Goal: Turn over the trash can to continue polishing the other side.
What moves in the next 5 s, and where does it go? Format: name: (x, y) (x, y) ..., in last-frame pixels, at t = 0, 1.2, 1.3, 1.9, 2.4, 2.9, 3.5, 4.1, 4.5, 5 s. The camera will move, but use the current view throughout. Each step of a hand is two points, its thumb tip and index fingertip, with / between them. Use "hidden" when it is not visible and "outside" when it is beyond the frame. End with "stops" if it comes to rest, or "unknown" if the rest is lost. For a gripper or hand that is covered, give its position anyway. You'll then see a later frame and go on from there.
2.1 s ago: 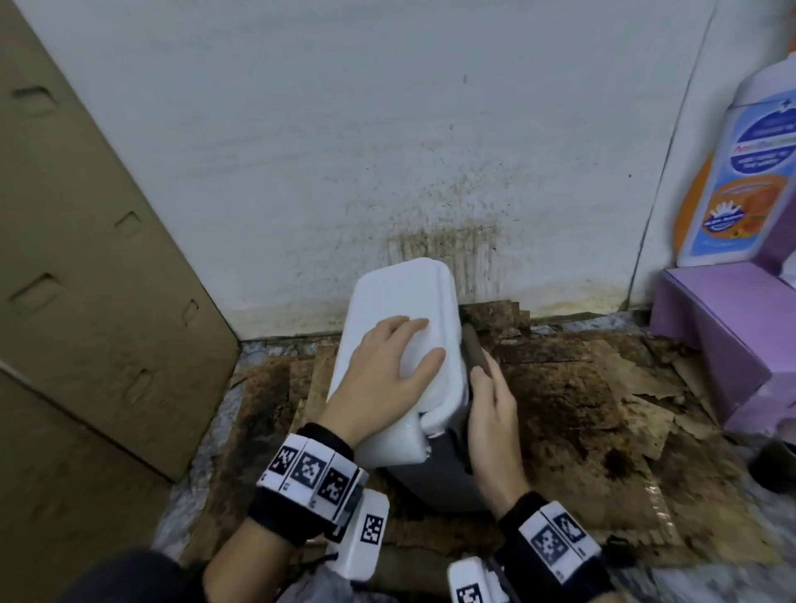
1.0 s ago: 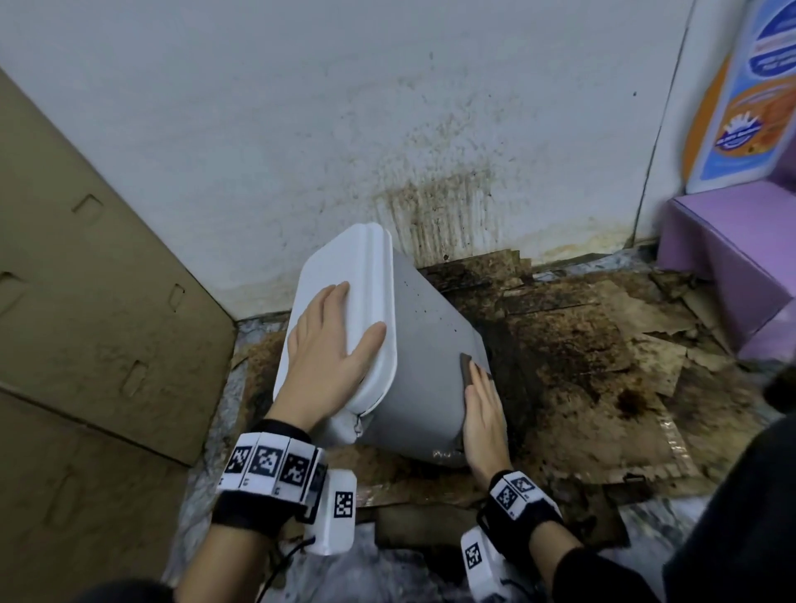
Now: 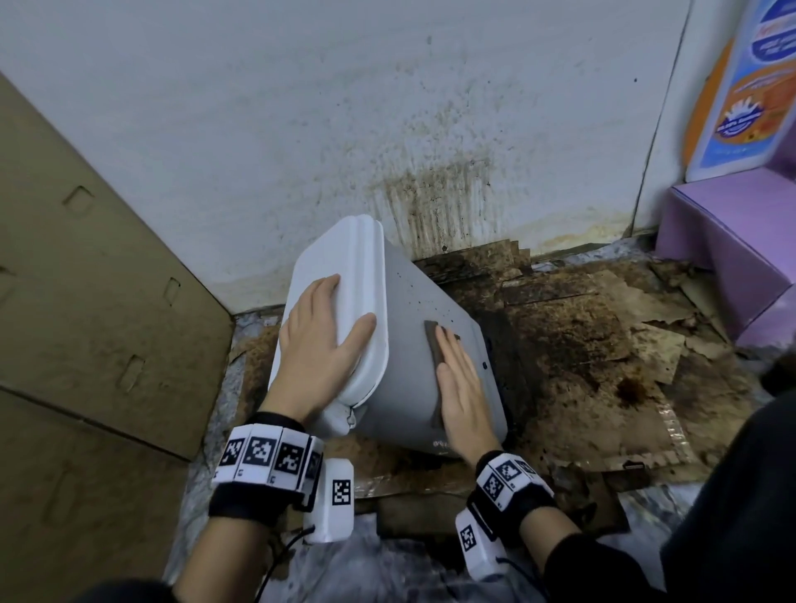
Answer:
grey trash can with white lid: (383, 339) (376, 338) (378, 340) (381, 341) (381, 335) (372, 334) stops
folded dark sandpaper: (434, 354) (392, 347) (417, 351) (465, 389) (398, 348) (396, 312) (388, 326) (384, 274) (391, 340) (398, 294)
left hand: (366, 315)/(338, 274) (358, 314)/(331, 275) (361, 316)/(334, 276) (371, 312)/(344, 271) (369, 311)/(342, 272) (367, 310)/(340, 269) (361, 314)/(338, 273) (354, 315)/(334, 274) (350, 316)/(331, 276) (348, 313)/(328, 276)
right hand: (446, 362)/(440, 330) (402, 359)/(400, 316) (425, 366)/(424, 329) (475, 378)/(480, 357) (414, 336)/(405, 303) (398, 297)/(395, 267) (387, 314)/(389, 276) (380, 264)/(387, 239) (395, 334)/(390, 303) (401, 290)/(406, 266)

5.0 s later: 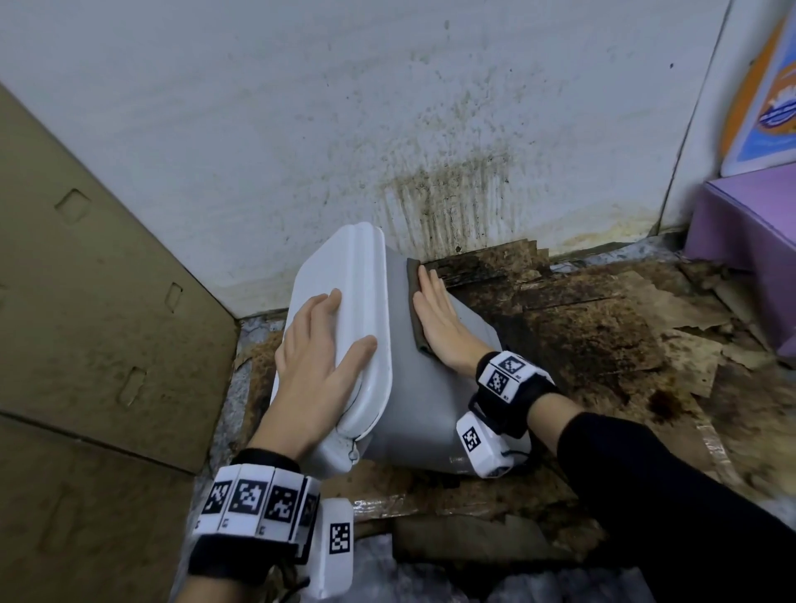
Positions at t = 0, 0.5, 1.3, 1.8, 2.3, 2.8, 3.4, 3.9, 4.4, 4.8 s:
grey trash can with white lid: (388, 354) (391, 354) (397, 353) (408, 347) (417, 345) (414, 350) (409, 345) (410, 347) (408, 348) (411, 356)
folded dark sandpaper: (415, 305) (438, 347) (459, 358) (440, 327) (488, 356) (409, 308) (479, 346) (442, 316) (454, 337) (474, 372)
left hand: (365, 334)/(341, 289) (370, 333)/(348, 288) (377, 335)/(353, 288) (383, 333)/(358, 287) (385, 334)/(361, 285) (384, 335)/(361, 287) (383, 335)/(360, 288) (389, 331)/(364, 284) (393, 330)/(366, 282) (396, 330)/(367, 281)
right hand: (419, 301)/(423, 274) (437, 337)/(441, 305) (454, 334)/(464, 312) (439, 319)/(442, 288) (480, 334)/(489, 321) (404, 284)/(405, 252) (473, 329)/(481, 312) (435, 282)/(438, 265) (455, 326)/(456, 296) (478, 365)/(479, 335)

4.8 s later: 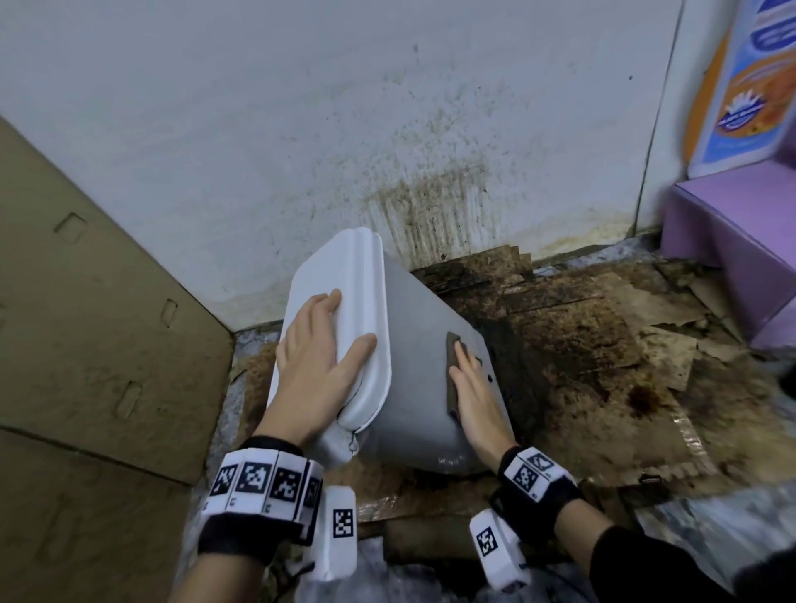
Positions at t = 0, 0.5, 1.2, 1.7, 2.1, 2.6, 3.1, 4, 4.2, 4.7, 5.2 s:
grey trash can with white lid: (383, 357) (386, 357) (383, 360) (381, 361) (389, 359) (421, 352) (443, 349) (458, 346) (453, 346) (447, 346) (445, 344)
folded dark sandpaper: (453, 373) (423, 373) (388, 368) (399, 352) (401, 364) (484, 341) (514, 309) (525, 346) (515, 339) (527, 247) (532, 235)
left hand: (366, 333)/(342, 289) (365, 334)/(339, 291) (352, 323)/(341, 290) (358, 322)/(350, 287) (378, 318)/(367, 282) (404, 282)/(411, 256) (394, 320)/(369, 338) (407, 311)/(397, 309) (409, 304)/(399, 307) (399, 337)/(359, 361) (392, 350)/(366, 373)
right hand: (455, 366)/(457, 337) (431, 382)/(427, 344) (399, 355)/(394, 316) (405, 337)/(402, 299) (415, 349)/(414, 306) (474, 298)/(486, 269) (478, 304)/(499, 256) (467, 344)/(552, 302) (465, 339)/(544, 292) (488, 238)/(539, 207) (493, 223)/(511, 200)

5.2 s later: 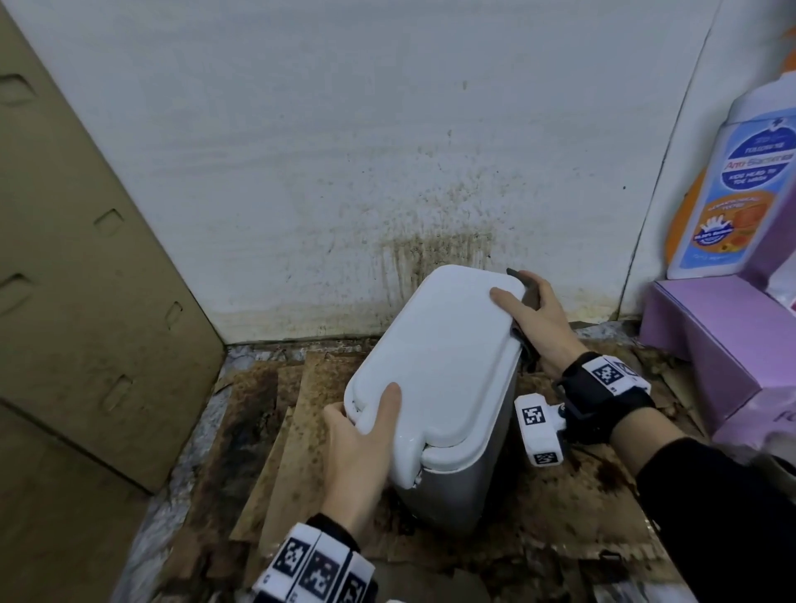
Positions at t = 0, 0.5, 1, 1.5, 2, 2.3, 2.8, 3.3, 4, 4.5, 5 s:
grey trash can with white lid: (439, 388) (447, 398) (442, 410) (442, 410) (455, 399) (444, 400) (445, 398) (418, 392) (371, 393) (353, 391) (353, 390)
folded dark sandpaper: (527, 305) (563, 367) (562, 363) (566, 346) (594, 378) (574, 379) (573, 371) (534, 369) (441, 351) (388, 375) (438, 378)
left hand: (395, 384)/(366, 403) (360, 358)/(343, 370) (351, 361)/(314, 380) (358, 378)/(326, 378) (353, 337)/(346, 333) (343, 341)/(334, 331) (343, 348)/(325, 335) (443, 341)/(446, 320) (399, 323)/(387, 285) (362, 325)/(360, 284) (363, 322)/(361, 282)
right hand: (496, 289)/(513, 272) (533, 339)/(585, 330) (536, 338)/(579, 324) (537, 328)/(544, 303) (560, 357)/(588, 337) (546, 356)/(574, 335) (561, 348)/(573, 330) (529, 347)/(541, 322) (446, 346)/(452, 313) (406, 316)/(402, 289) (446, 369)/(443, 337)

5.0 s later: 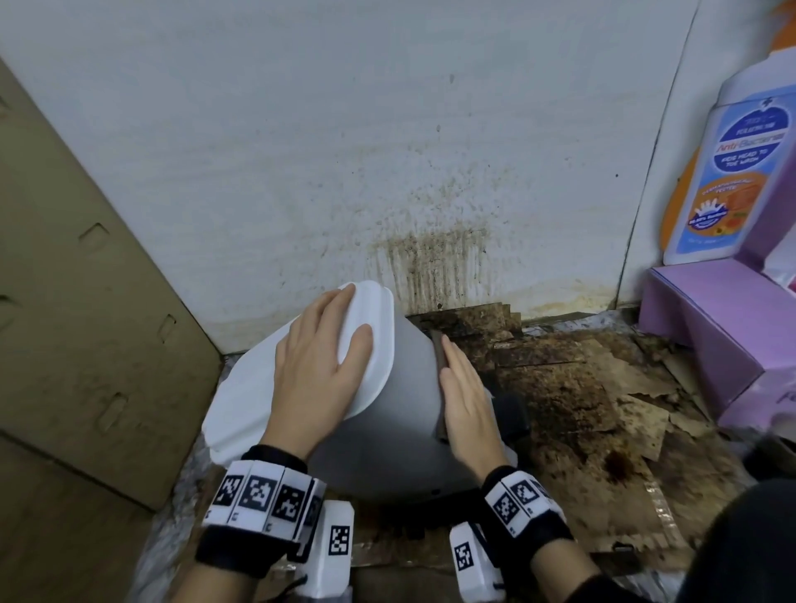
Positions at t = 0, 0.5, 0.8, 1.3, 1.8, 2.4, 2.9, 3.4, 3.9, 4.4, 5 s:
folded dark sandpaper: (440, 379) (463, 398) (404, 371) (460, 404) (414, 366) (456, 391) (416, 378) (418, 377) (466, 399) (376, 366) (450, 396)
left hand: (361, 328)/(356, 287) (369, 332)/(363, 289) (371, 332)/(363, 290) (353, 332)/(348, 289) (373, 332)/(365, 289) (351, 335)/(347, 291) (344, 336)/(342, 293) (345, 333)/(342, 291) (357, 329)/(351, 288) (332, 331)/(329, 291) (324, 328)/(322, 289)
right hand: (448, 370)/(443, 338) (476, 384)/(471, 355) (418, 344)/(413, 305) (472, 394)/(464, 361) (430, 349)/(421, 311) (466, 374)/(449, 350) (429, 354)/(415, 322) (435, 389)/(427, 352) (485, 411)/(475, 381) (393, 364)/(393, 324) (462, 397)/(460, 368)

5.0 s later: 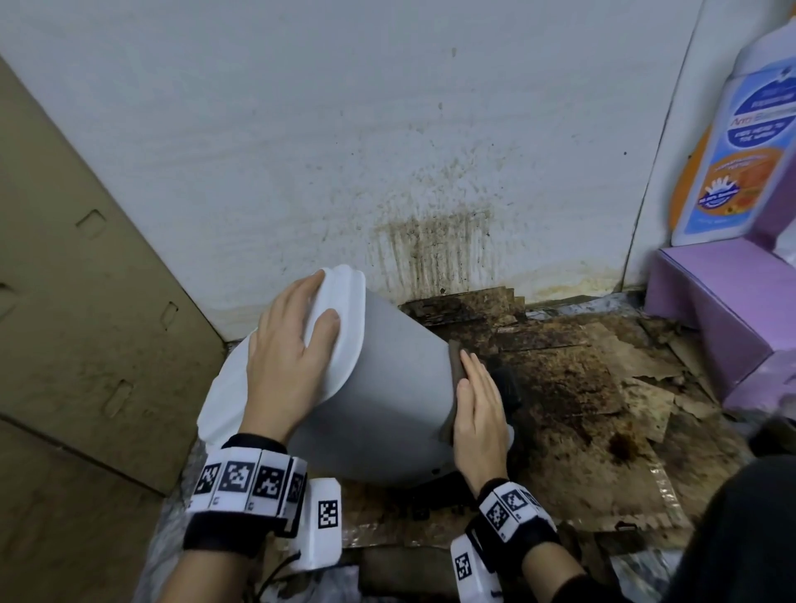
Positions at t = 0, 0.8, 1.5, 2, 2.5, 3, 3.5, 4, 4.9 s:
grey trash can with white lid: (346, 383) (342, 384) (342, 387) (342, 383) (347, 382) (345, 384) (380, 379) (441, 379) (452, 384)
folded dark sandpaper: (454, 379) (373, 346) (449, 379) (388, 322) (383, 313) (382, 335) (457, 338) (561, 322) (574, 386)
left hand: (326, 312)/(323, 272) (326, 318)/(322, 276) (320, 318)/(320, 279) (329, 304)/(340, 273) (343, 305)/(353, 269) (349, 302)/(357, 264) (336, 302)/(348, 271) (359, 342)/(307, 339) (364, 316)/(342, 304)
right hand: (466, 380)/(464, 352) (376, 311)/(363, 278) (443, 339)/(437, 336) (400, 291)/(388, 270) (382, 276)/(377, 249) (389, 299)/(394, 264) (450, 291)/(462, 258) (532, 308)/(552, 276) (530, 364)/(598, 341)

